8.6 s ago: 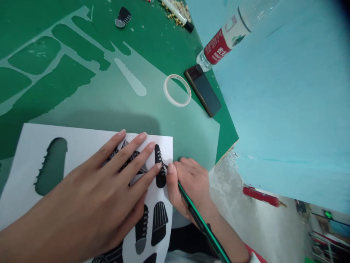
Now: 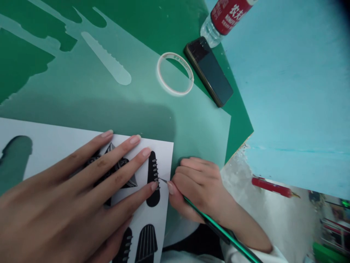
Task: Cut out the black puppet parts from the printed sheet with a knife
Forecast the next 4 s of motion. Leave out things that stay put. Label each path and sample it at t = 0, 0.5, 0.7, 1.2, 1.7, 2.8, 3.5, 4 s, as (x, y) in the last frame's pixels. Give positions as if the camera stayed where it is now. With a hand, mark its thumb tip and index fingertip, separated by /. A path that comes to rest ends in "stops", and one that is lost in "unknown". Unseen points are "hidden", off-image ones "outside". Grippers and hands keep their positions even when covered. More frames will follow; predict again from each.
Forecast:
green and black craft knife: (212, 221) (217, 223) (206, 231) (224, 211) (199, 215) (194, 214) (197, 215) (197, 216)
white sheet printed with black puppet parts: hidden hidden hidden (42, 219) (47, 208) (47, 210) stops
right hand: (169, 180)/(182, 200) (169, 182)/(182, 204) (174, 181)/(181, 211) (167, 153)/(179, 183) (157, 158)/(164, 182) (156, 158)/(165, 182) (156, 159)/(167, 183) (157, 160)/(168, 185)

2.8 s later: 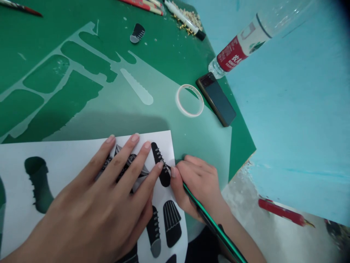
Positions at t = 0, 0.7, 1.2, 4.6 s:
green and black craft knife: (208, 218) (211, 219) (211, 219) (230, 188)
right hand: (174, 167)/(180, 189) (173, 167)/(182, 189) (174, 168)/(183, 191) (179, 192)/(201, 184)

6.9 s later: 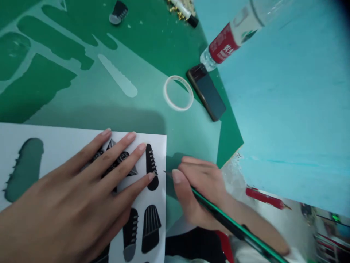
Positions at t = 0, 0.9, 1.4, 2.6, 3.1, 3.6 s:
green and black craft knife: (224, 218) (197, 231) (193, 230) stops
right hand: (174, 169)/(189, 198) (166, 174)/(169, 200) (166, 174)/(170, 201) stops

